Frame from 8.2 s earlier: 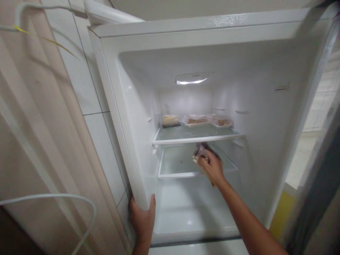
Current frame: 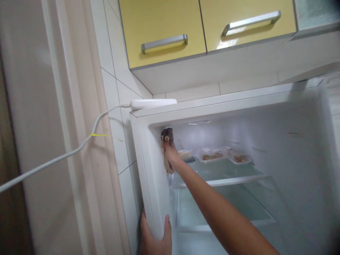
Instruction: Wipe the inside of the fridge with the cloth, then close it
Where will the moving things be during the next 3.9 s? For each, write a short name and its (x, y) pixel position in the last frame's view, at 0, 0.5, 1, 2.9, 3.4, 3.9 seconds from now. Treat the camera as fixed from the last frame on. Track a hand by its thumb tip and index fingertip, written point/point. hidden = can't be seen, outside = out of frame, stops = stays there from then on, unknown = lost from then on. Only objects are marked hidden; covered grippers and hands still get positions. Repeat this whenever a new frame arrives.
gray-brown cleaning cloth: (167, 145) (164, 149) (160, 155) (161, 198) (161, 140) (162, 139)

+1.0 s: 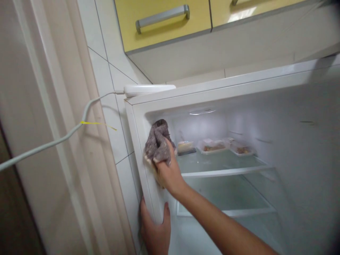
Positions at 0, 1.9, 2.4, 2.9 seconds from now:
gray-brown cleaning cloth: (158, 145) (161, 187) (160, 130) (160, 128)
left hand: (162, 204)/(143, 200) (156, 208)/(146, 196) (161, 203)/(142, 197) (161, 202)/(141, 197)
right hand: (154, 159)/(158, 141) (158, 211)/(164, 181) (157, 120)/(156, 119) (154, 143)/(154, 130)

